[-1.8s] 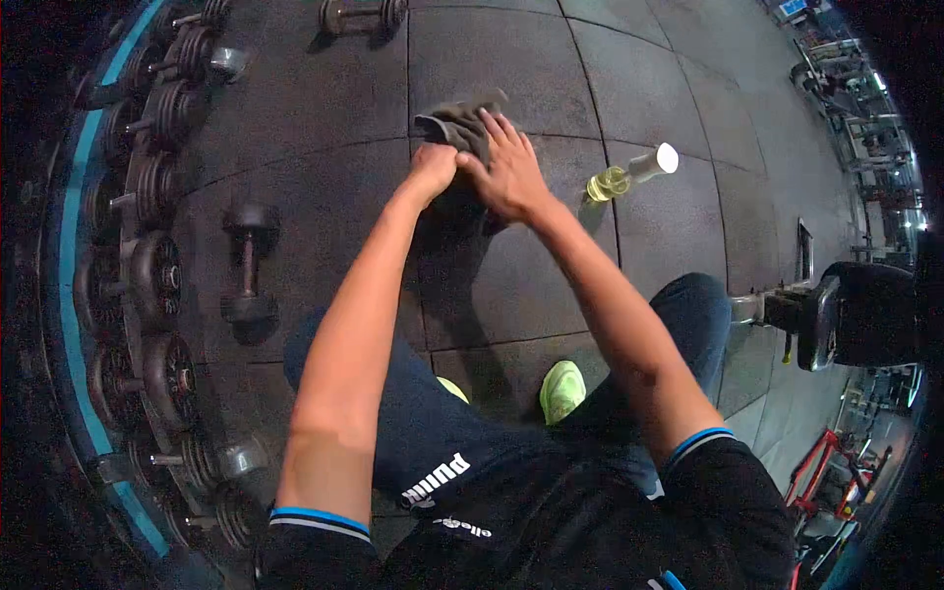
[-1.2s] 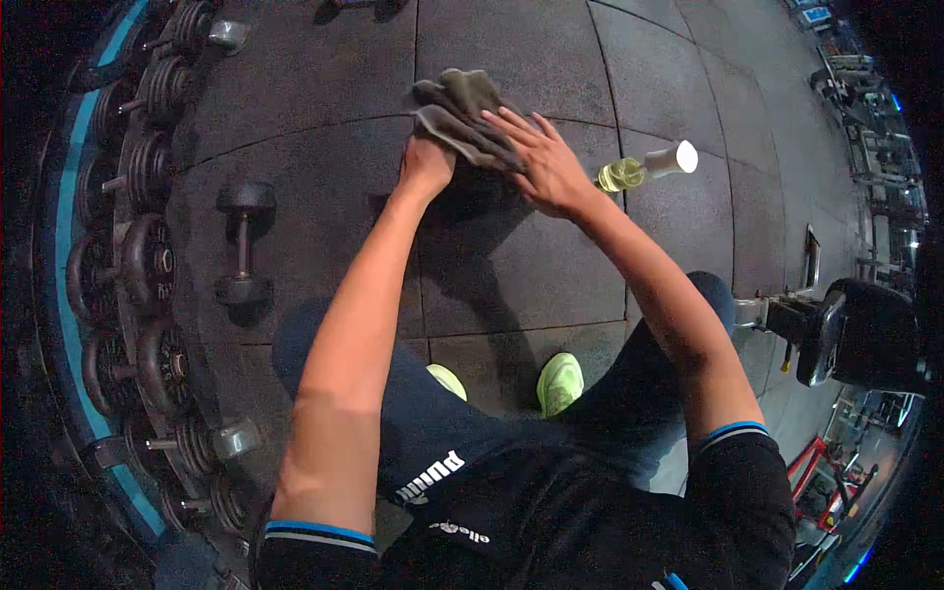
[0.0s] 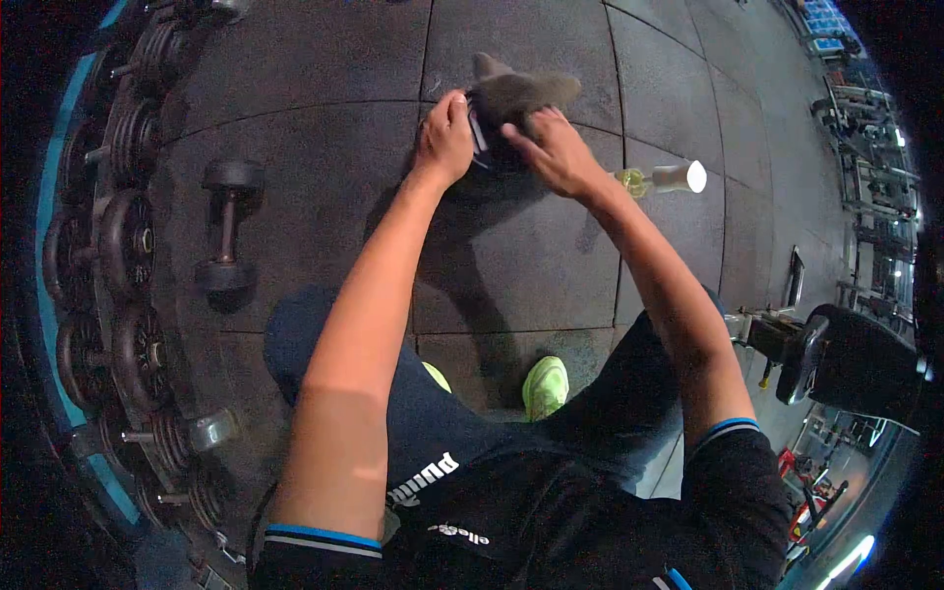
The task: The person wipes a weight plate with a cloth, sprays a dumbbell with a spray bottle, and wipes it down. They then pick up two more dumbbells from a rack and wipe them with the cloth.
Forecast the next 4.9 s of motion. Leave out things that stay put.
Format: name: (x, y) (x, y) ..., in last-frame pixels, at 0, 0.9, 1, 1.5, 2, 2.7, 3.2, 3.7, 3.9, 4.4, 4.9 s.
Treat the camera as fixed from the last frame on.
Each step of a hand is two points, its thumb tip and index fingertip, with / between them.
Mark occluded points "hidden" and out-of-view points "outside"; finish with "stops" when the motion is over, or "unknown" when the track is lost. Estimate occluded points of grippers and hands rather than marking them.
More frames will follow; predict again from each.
dark grey-green cloth: (516, 97) (554, 134) (543, 121) (567, 166) (521, 86) (520, 136) (530, 141) (533, 133) (538, 135) (543, 122) (535, 166)
left hand: (457, 93)/(462, 96) (463, 96)/(470, 94) (464, 97)/(468, 95) (456, 89)/(460, 90) (455, 92)/(458, 94) (465, 95)/(470, 91) (464, 97)/(466, 98) (472, 108)/(460, 108) (487, 112)/(454, 116) stops
right hand: (511, 118)/(528, 126) (551, 158)/(549, 131) (538, 151)/(540, 130) (553, 179)/(555, 157) (516, 111)/(523, 111) (486, 194)/(484, 165) (515, 204)/(523, 185) (534, 102)/(529, 116) (526, 92)/(525, 108) (535, 113)/(526, 129) (542, 119)/(522, 143)

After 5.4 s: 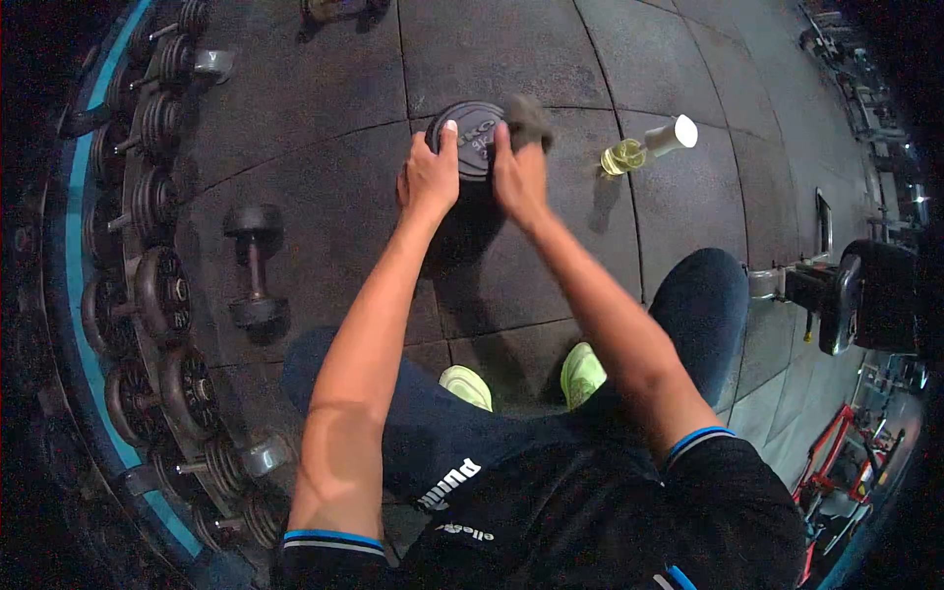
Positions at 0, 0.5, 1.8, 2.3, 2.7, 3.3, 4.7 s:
dark grey-green cloth: (527, 122) (509, 99) (536, 145) (532, 108) (556, 133) (546, 128) (532, 180)
black 9 kg TKO dumbbell: (472, 140) (477, 146) (484, 153) (502, 147) (512, 152) (513, 162) (516, 173)
left hand: (450, 124)/(424, 138) (461, 130)/(429, 145) (469, 126)/(464, 106) (478, 146)/(462, 107) (495, 158)/(493, 118) (529, 209)/(488, 124) (534, 208)/(483, 148)
right hand: (497, 128)/(505, 125) (501, 147)/(513, 125) (504, 181)/(515, 162) (529, 115)/(526, 121) (521, 171)/(531, 139) (547, 150)/(538, 140) (530, 108)/(525, 130)

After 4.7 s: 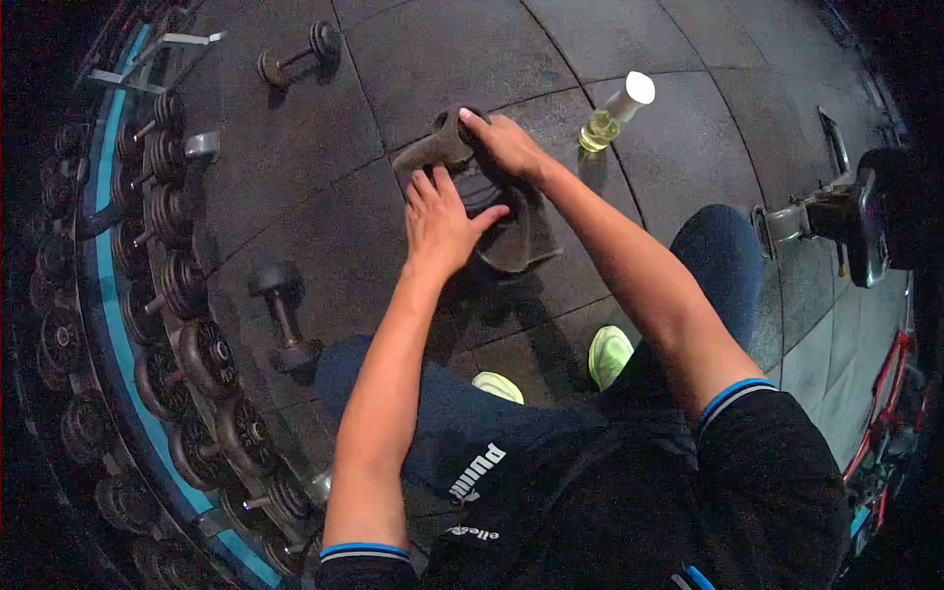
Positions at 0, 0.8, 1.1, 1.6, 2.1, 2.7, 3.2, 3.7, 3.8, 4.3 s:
dark grey-green cloth: (494, 184) (470, 138) (503, 153) (473, 123) (473, 118) (510, 135) (494, 129) (490, 123) stops
black 9 kg TKO dumbbell: (472, 183) (473, 181) (470, 168) stops
left hand: (498, 211)/(436, 169) (497, 201)/(448, 147) (506, 191)/(445, 138) (493, 200)/(422, 141) (498, 195)/(430, 135) (495, 207)/(430, 140) (501, 210)/(436, 144) (497, 208)/(440, 142) (496, 206)/(439, 140) (495, 208)/(439, 135)
right hand: (467, 119)/(478, 138) (495, 114)/(501, 140) (532, 165)/(502, 182) (494, 139)/(500, 132) (490, 129)/(491, 122) (516, 149)/(508, 160) (477, 126)/(487, 125) stops

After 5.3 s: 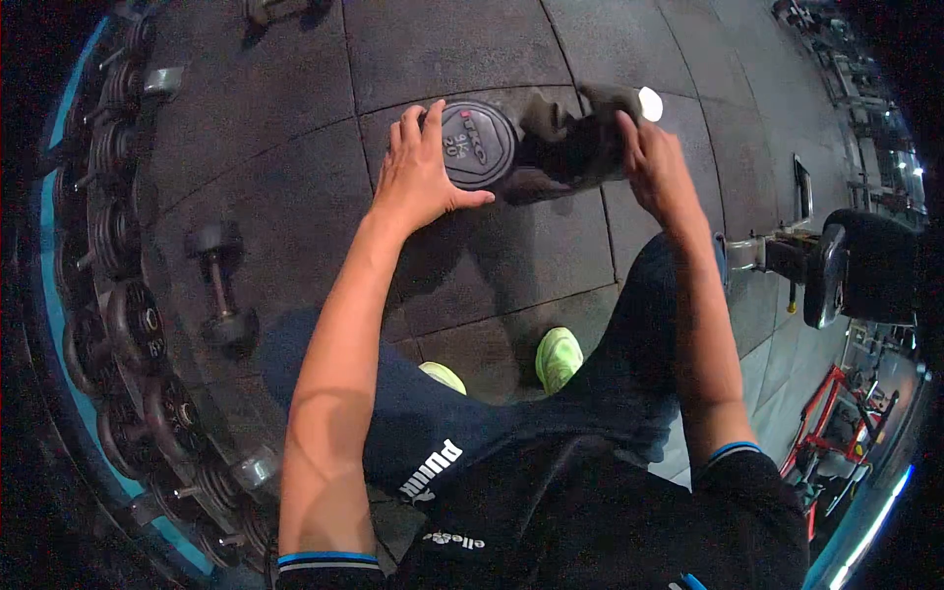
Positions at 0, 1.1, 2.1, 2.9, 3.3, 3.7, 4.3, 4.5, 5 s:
dark grey-green cloth: (572, 139) (618, 141) (546, 156) (576, 169) (606, 157) (550, 131) (525, 162) (511, 120) (529, 155)
left hand: (482, 194)/(437, 101) (481, 198)/(447, 99) (545, 181)/(506, 140) (567, 235)/(597, 183) (574, 236)/(599, 190) (483, 192)/(432, 99) (480, 193)/(434, 103) (483, 190)/(439, 101) (488, 192)/(439, 104)
right hand: (615, 119)/(626, 134) (663, 137)/(662, 133) (560, 163)/(560, 130) (553, 204)/(540, 202) (655, 142)/(599, 120) (514, 156)/(522, 157) (494, 184)/(490, 160) (492, 164)/(489, 140) (505, 169)/(501, 144)

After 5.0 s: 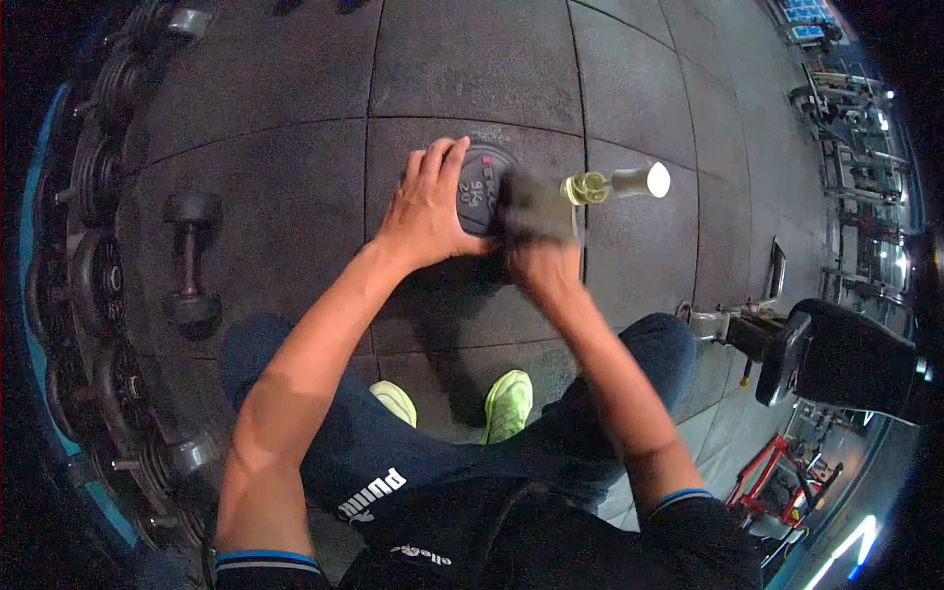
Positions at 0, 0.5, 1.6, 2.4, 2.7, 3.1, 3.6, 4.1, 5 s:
dark grey-green cloth: (534, 209) (534, 208) (526, 160) (533, 209) (512, 182) (500, 184) (515, 165) (504, 153) (497, 167)
black 9 kg TKO dumbbell: (482, 189) (481, 190) (479, 184) (483, 184) (469, 184) (462, 187) (476, 190) (477, 189) (465, 186)
right hand: (508, 218)/(509, 192) (506, 235)/(514, 203) (493, 208)/(503, 174) (500, 221)/(508, 187) (481, 218)/(489, 193) (485, 220)/(485, 193) (531, 206)/(515, 180) (530, 195)/(510, 166) (486, 226)/(487, 187)

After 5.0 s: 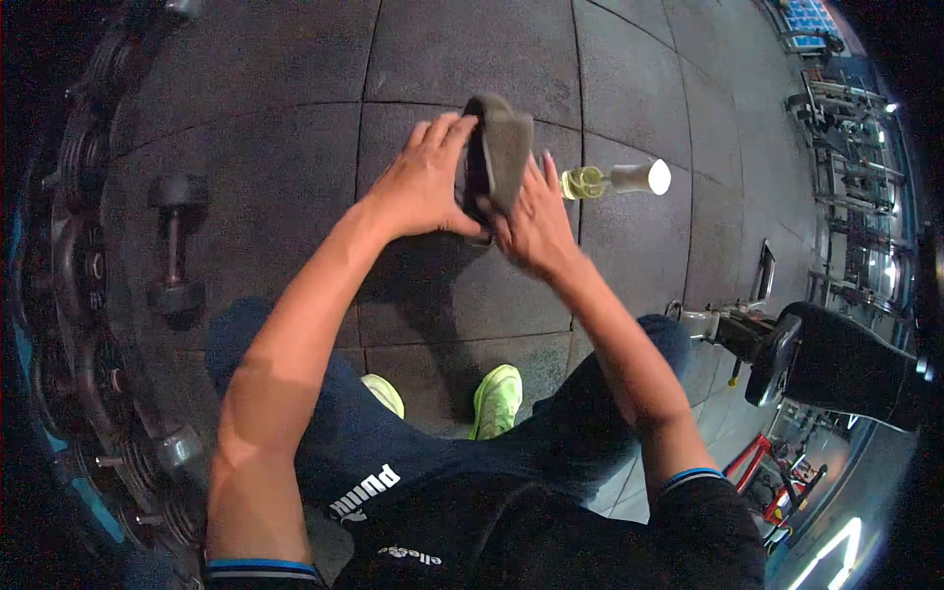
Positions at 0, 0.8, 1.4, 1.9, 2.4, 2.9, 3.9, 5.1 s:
dark grey-green cloth: (501, 155) (490, 163) (553, 189) (483, 173) (504, 189) (552, 299) (506, 161) (486, 152)
black 9 kg TKO dumbbell: (468, 173) (462, 180) (488, 174) (475, 170) (462, 166) (491, 175) (470, 170) (455, 156)
left hand: (473, 223)/(468, 117) (476, 218)/(460, 127) (483, 228)/(459, 122) (474, 225)/(455, 130) (477, 220)/(459, 119) (485, 226)/(461, 119) (456, 214)/(461, 126) (471, 209)/(439, 118)
right hand: (487, 215)/(490, 175) (461, 208)/(486, 150) (573, 164)/(562, 168) (492, 231)/(488, 176) (534, 266)/(536, 232) (617, 252)/(576, 247) (452, 234)/(500, 181) (439, 214)/(473, 135)

